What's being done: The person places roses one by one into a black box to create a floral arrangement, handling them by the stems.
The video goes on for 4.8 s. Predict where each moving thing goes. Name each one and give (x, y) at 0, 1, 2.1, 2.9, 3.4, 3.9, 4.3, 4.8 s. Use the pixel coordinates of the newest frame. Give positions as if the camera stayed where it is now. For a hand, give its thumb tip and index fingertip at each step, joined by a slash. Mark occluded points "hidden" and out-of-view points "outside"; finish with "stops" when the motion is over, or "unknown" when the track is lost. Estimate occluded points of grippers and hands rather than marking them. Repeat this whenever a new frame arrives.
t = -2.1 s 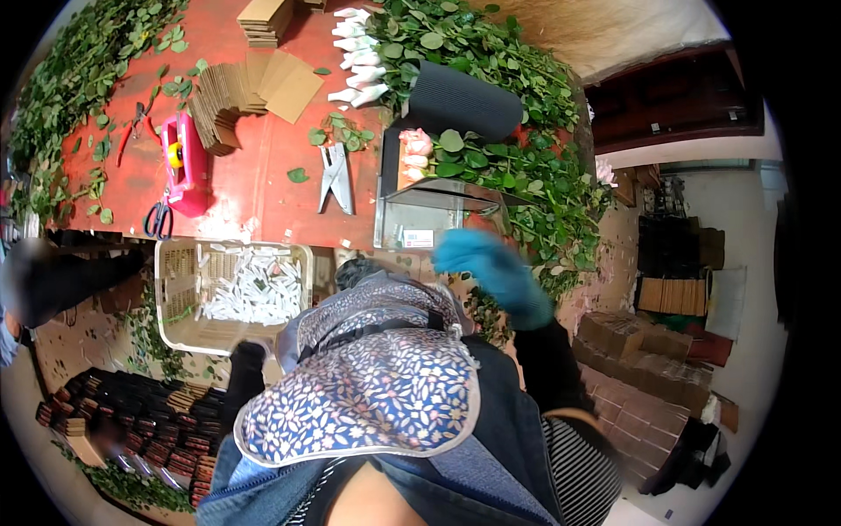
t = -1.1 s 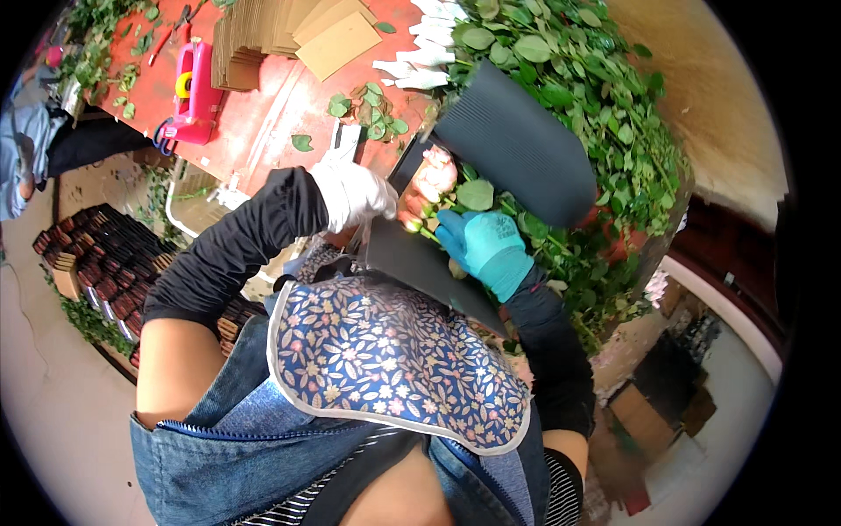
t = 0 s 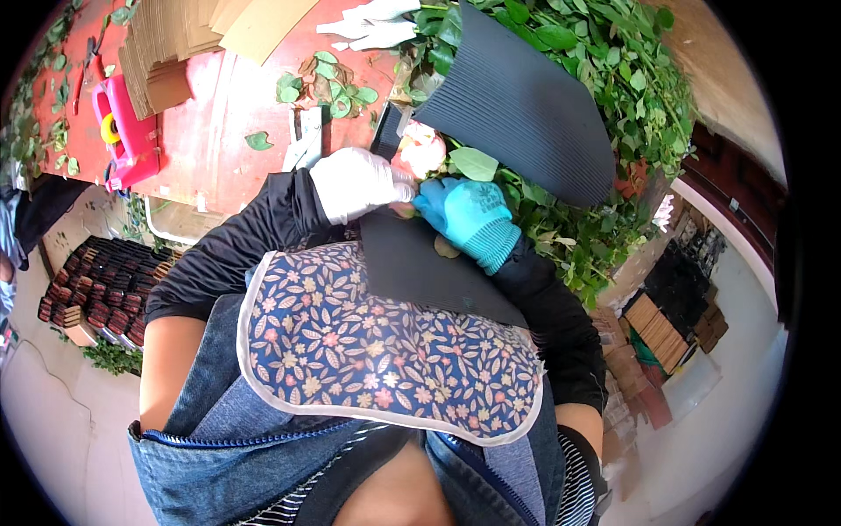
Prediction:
pale pink rose: (420, 153) (420, 153) (420, 163) (410, 175) (408, 175) (405, 174) stops
pink rose: (405, 205) hidden hidden (419, 228) (419, 228) (419, 228) (418, 225) (407, 131)
right hand: (426, 207)/(437, 201) (434, 187)/(445, 176) (457, 180)/(462, 170) (439, 166)/(442, 142) (441, 166)/(440, 140) (431, 168)/(431, 141) (452, 236)/(448, 215) (444, 149)/(442, 121)

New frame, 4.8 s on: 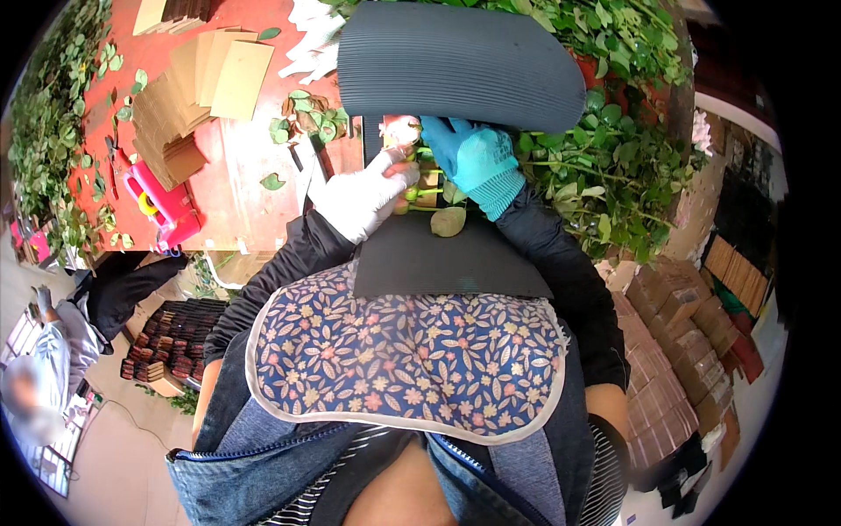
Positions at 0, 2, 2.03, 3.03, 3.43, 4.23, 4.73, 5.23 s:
black corrugated wrapping sheet: (460, 66) (460, 66) (460, 66) (455, 38) (419, 176) (418, 171) (443, 175) (437, 174)
brown cardboard piece: (242, 80) (242, 80) (242, 80) (242, 80) (242, 80) (236, 57) (424, 171) (413, 164)
left hand: (395, 189)/(416, 176) (395, 185)/(419, 158) (396, 185)/(419, 157) (396, 163)/(400, 131) (379, 149)/(383, 124) (247, 75)/(229, 54) (410, 163)/(402, 162) (397, 182)/(388, 178)
right hand: (441, 137)/(426, 110) (440, 154)/(423, 117) (441, 154)/(424, 117) (634, 55)/(600, 14) (427, 147)/(402, 117) (423, 185)/(410, 143) (454, 194)/(447, 171) (435, 201)/(410, 146)

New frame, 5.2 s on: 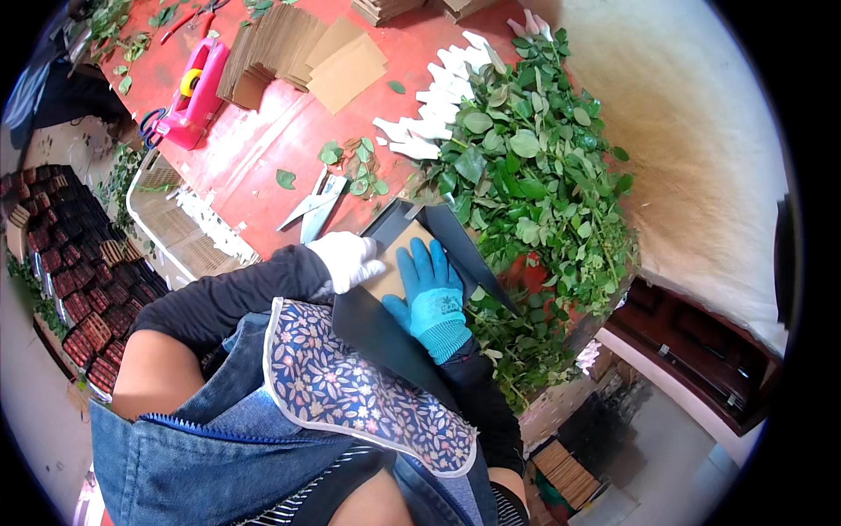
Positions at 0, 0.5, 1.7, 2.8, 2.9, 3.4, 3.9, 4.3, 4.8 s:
black corrugated wrapping sheet: (420, 283) (427, 280) (443, 285) stops
brown cardboard piece: (401, 263) (394, 258) (392, 241) (412, 263) stops
bunch of roses in white net sleeves: hidden hidden hidden (526, 112) (506, 110) (464, 174) (434, 191) (501, 111) (514, 140)
left hand: (380, 265)/(370, 256) (355, 266)/(358, 261) (375, 255)/(407, 219) (373, 266)/(395, 231) (374, 268)/(397, 230) (373, 271)/(396, 235) (378, 275)/(401, 240) (379, 276)/(399, 245) (377, 277)/(396, 245)
right hand: (390, 297)/(406, 249) (381, 296)/(396, 250) (376, 273)/(397, 236) (540, 143)/(555, 127) (526, 139)/(535, 127) (502, 205)/(514, 181) (468, 215)/(464, 200) (539, 139)/(541, 133) (534, 204)/(546, 180)

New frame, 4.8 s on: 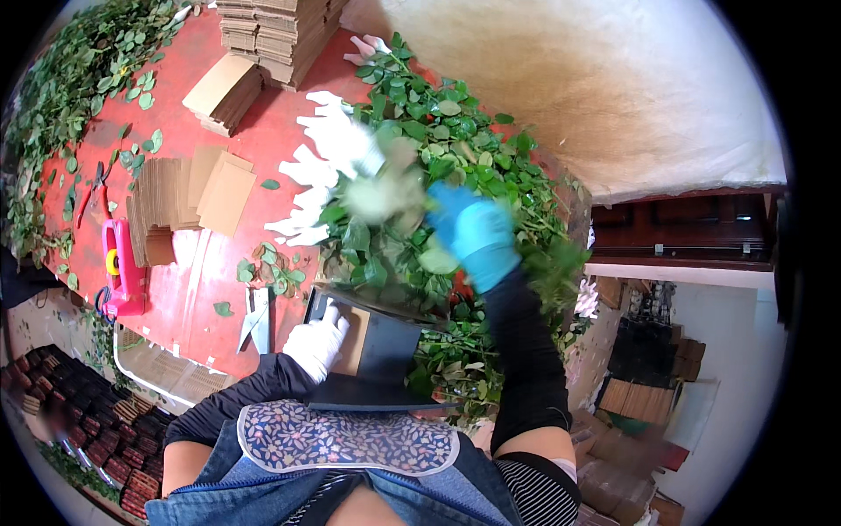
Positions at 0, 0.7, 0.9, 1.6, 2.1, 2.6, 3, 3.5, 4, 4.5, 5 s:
bunch of roses in white net sleeves: (388, 178) (388, 138) (411, 122) (422, 131) (464, 105) (432, 113) (370, 162) (420, 137) (527, 112) (375, 189) (456, 148)
left hand: (336, 355)/(338, 321) (337, 355)/(340, 321) (336, 349)/(339, 324) (340, 352)/(342, 325) (343, 350)/(344, 322) (341, 349)/(346, 323) (342, 343)/(347, 323) (342, 338)/(346, 321) (337, 341)/(341, 319) (338, 347)/(340, 319) (337, 348)/(339, 318)
right hand: (437, 224)/(438, 194) (438, 159)/(436, 131) (444, 149)/(452, 135) (436, 179)/(444, 158) (462, 172)/(472, 151) (453, 168)/(457, 141) (403, 194)/(404, 161) (459, 174)/(470, 161) (559, 166)/(569, 152) (409, 218)/(408, 184) (499, 196)/(504, 184)

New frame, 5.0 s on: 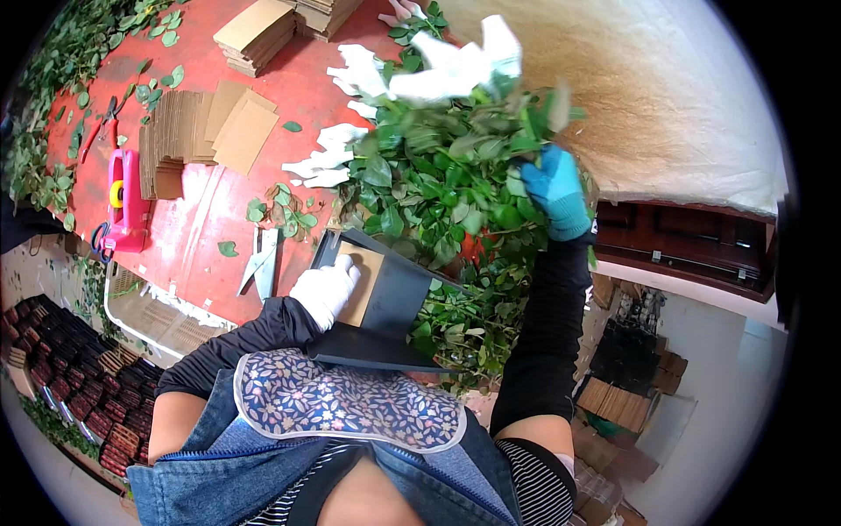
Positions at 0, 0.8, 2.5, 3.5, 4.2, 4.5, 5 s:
bunch of roses in white net sleeves: (486, 112) (608, 140) (417, 293) (408, 326) (451, 342) (525, 386) (386, 315)
left hand: (341, 299)/(346, 268) (338, 302)/(350, 267) (349, 282)/(357, 269) (337, 322)/(338, 281) (345, 319)/(335, 294) (345, 318)/(337, 291) (342, 310)/(347, 284)
right hand: (521, 164)/(526, 154) (589, 182)/(598, 166) (461, 323)/(462, 300) (444, 336)/(444, 313) (451, 364)/(451, 344) (479, 332)/(487, 319) (412, 334)/(412, 327)

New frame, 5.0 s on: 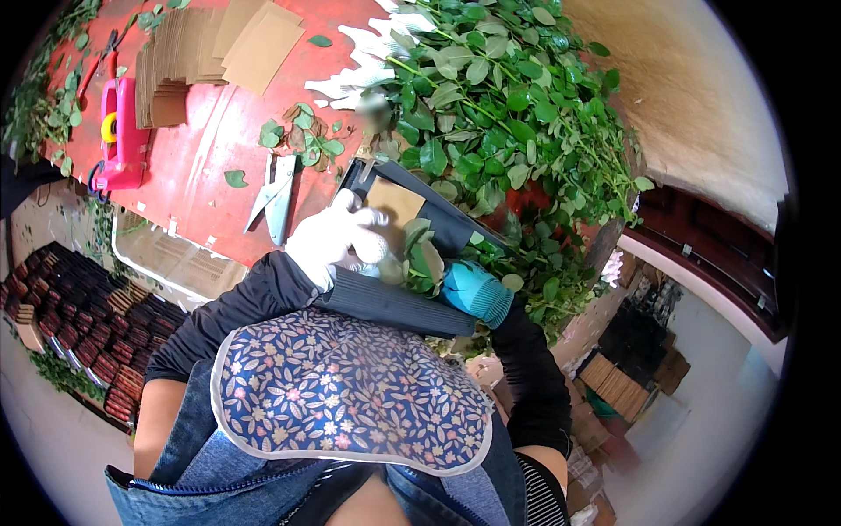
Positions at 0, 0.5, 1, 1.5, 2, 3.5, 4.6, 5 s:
black corrugated wrapping sheet: (440, 230) (440, 230) (440, 230) (440, 230) (440, 230) (440, 230) (440, 230) (395, 299)
single rose in white net sleeve: hidden hidden hidden (446, 74) (522, 8) (419, 242) (425, 217) (421, 209)
left hand: (365, 254)/(373, 225) (365, 257)/(372, 242) (371, 266)/(391, 234) (350, 259)/(370, 219) (345, 247)/(358, 218) (336, 264)/(360, 229) (370, 223)/(393, 207) (366, 223)/(388, 197)
right hand: (439, 287)/(439, 278) (462, 277)/(459, 257) (439, 248)/(438, 236) (490, 130)/(487, 105) (593, 144)/(596, 113) (503, 291)/(495, 258) (492, 332)/(461, 299) (419, 346)/(407, 320)

